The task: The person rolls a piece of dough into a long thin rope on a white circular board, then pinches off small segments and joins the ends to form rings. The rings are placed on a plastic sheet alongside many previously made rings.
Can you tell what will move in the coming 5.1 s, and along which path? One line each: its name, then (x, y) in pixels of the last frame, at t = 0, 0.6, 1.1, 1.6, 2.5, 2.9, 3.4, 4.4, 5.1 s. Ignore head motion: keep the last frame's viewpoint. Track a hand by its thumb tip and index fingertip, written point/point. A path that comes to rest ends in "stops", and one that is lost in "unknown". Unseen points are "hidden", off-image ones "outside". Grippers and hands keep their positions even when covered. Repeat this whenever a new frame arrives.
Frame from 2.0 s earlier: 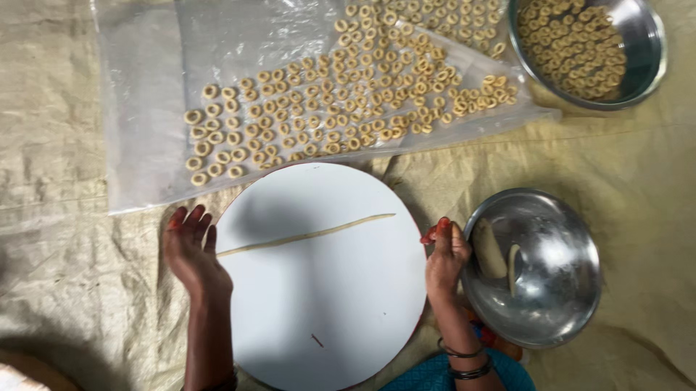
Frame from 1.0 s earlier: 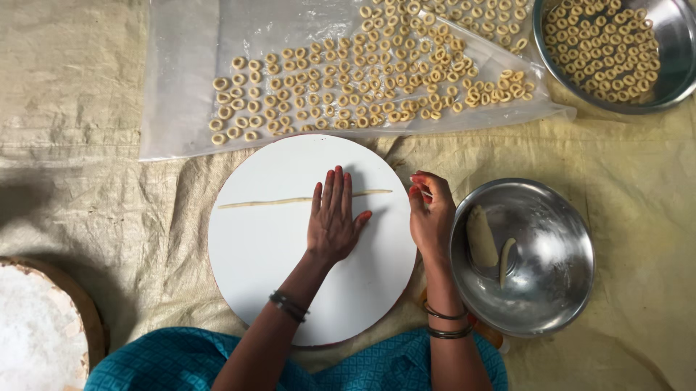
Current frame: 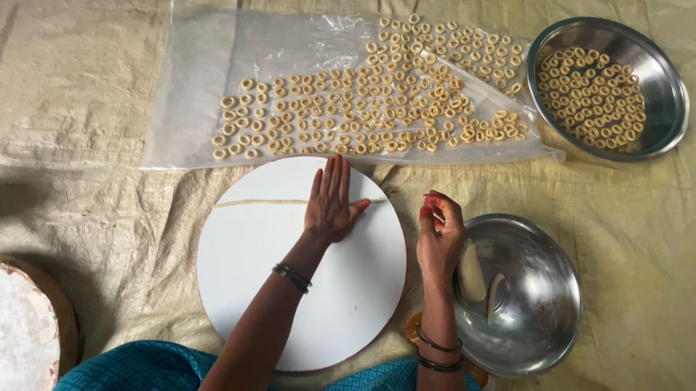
long thin dough rope: (302, 202) (297, 241) (301, 217) (302, 235) (301, 239) (301, 241) (306, 229) (300, 219) (304, 220)
left hand: (367, 203)/(343, 163) (371, 269)/(348, 225) (377, 227)/(356, 187) (386, 259)/(366, 214) (354, 262)/(326, 223) (316, 254)/(286, 220) (308, 243)/(277, 208) (370, 234)/(373, 221) (310, 247)/(272, 216)
right hand: (425, 209)/(429, 196) (427, 208)/(431, 196) (427, 206)/(430, 194) (425, 208)/(427, 195) (418, 206)/(423, 192) (354, 219)/(393, 196) (396, 203)/(398, 190) (417, 199)/(417, 192) (415, 199)/(415, 191)

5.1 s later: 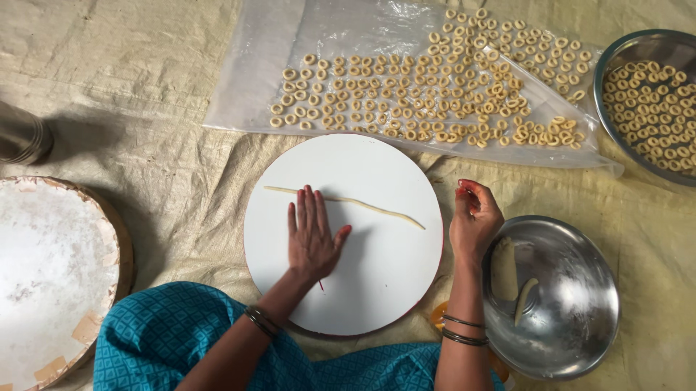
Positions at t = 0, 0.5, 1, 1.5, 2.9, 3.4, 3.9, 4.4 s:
long thin dough rope: (347, 200) (354, 187) (351, 197) (352, 201) (357, 180) (354, 199) (359, 187) (357, 198)
left hand: (350, 226)/(318, 192) (347, 205)/(330, 165) (352, 227)/(336, 184) (352, 241)/(337, 197) (366, 195)/(349, 155) (359, 240)/(345, 197) (371, 214)/(354, 172) (329, 215)/(307, 173)

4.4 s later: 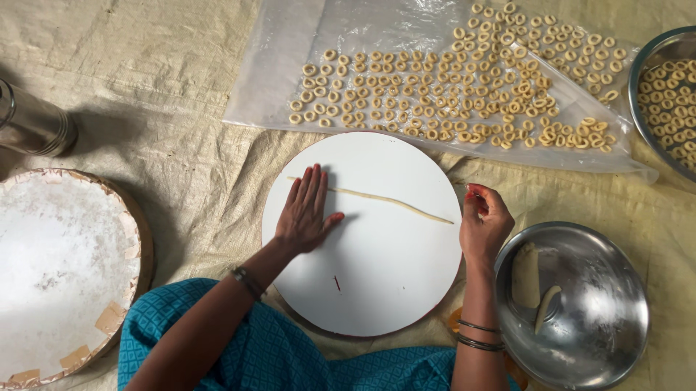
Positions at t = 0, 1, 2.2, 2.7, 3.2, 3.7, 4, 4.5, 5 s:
long thin dough rope: (371, 197) (375, 183) (365, 195) (371, 189) (374, 193) (376, 179) (375, 196) (378, 178) (376, 191)
left hand: (342, 213)/(321, 171) (350, 193)/(330, 152) (437, 242)/(425, 197) (453, 230)/(435, 187) (370, 224)/(351, 183) (368, 185)/(346, 147) (346, 225)/(329, 184) (347, 183)/(326, 144) (339, 209)/(321, 168)
right hand: (471, 195)/(472, 188) (472, 197)/(472, 187) (487, 196)/(489, 188) (488, 195)/(489, 187) (481, 195)/(481, 186) (479, 194)/(480, 186) (471, 192)/(471, 185) (469, 195)/(467, 187) (466, 195)/(465, 188)

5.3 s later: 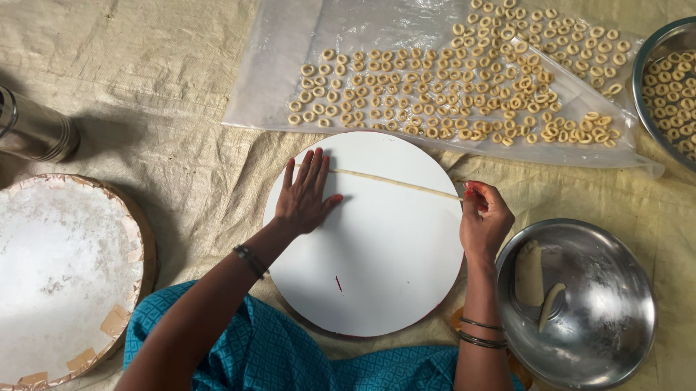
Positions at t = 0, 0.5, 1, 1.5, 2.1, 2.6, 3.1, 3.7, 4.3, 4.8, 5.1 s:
long thin dough rope: (378, 178) (379, 177) (378, 195) (377, 195) (382, 189) (378, 223) (384, 204) (380, 217) (388, 199) (388, 206) (397, 207)
left hand: (342, 196)/(323, 156) (345, 187)/(328, 150) (362, 221)/(348, 179) (362, 228)/(348, 185) (383, 152)/(363, 115) (378, 222)/(366, 177) (404, 174)/(386, 133) (345, 172)/(324, 138) (295, 192)/(290, 180) (320, 188)/(324, 174) (322, 185)/(324, 185)
right hand: (470, 192)/(469, 184) (470, 194)/(470, 185) (470, 194)/(469, 185) (471, 192)/(471, 184) (473, 193)/(473, 184) (471, 194)/(471, 187) (473, 194)/(472, 186) (471, 197)/(469, 188) (461, 200)/(462, 191) (435, 217)/(435, 210) (383, 207)/(385, 197)

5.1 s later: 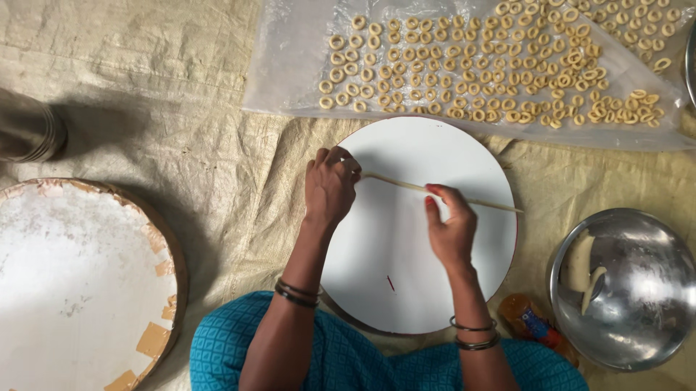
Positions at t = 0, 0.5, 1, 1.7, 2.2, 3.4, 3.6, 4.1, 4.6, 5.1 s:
long thin dough rope: (433, 191) (453, 199) (456, 201) (456, 199) (456, 198) (458, 196) (458, 196) (466, 198) stops
small dough ring: hidden hidden hidden hidden hidden (413, 186) (413, 186) (400, 168) (391, 163) (384, 155)
left hand: (355, 173)/(357, 172) (394, 196)/(393, 191) (389, 205)/(389, 202) (401, 188)/(402, 201) (403, 189)/(406, 191) (398, 194)/(412, 183) (398, 194)/(410, 182) (400, 178)/(400, 167) (382, 159)/(396, 168) (378, 158)/(387, 164)
right hand: (427, 197)/(429, 186) (400, 200)/(402, 189) (408, 195)/(406, 186) (410, 194)/(407, 188) (408, 196)/(406, 187) (413, 203)/(407, 192) (413, 201)/(408, 192) (420, 193)/(416, 188) stops

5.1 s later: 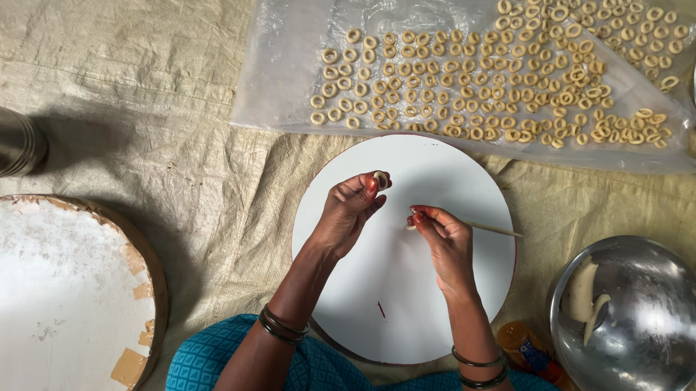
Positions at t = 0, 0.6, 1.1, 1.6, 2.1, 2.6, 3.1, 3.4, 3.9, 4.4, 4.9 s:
small dough ring: (381, 179) (377, 181) (371, 173) (361, 172) (352, 171) stops
left hand: (374, 182)/(384, 187) (369, 176)/(381, 184) (372, 177)/(373, 178) (350, 176)/(354, 173) (413, 228)/(418, 202) (407, 212)/(411, 199) (403, 221)/(404, 215) (404, 216)/(404, 215) (399, 202)/(404, 208) (399, 204)/(405, 202) (401, 211)/(405, 210)

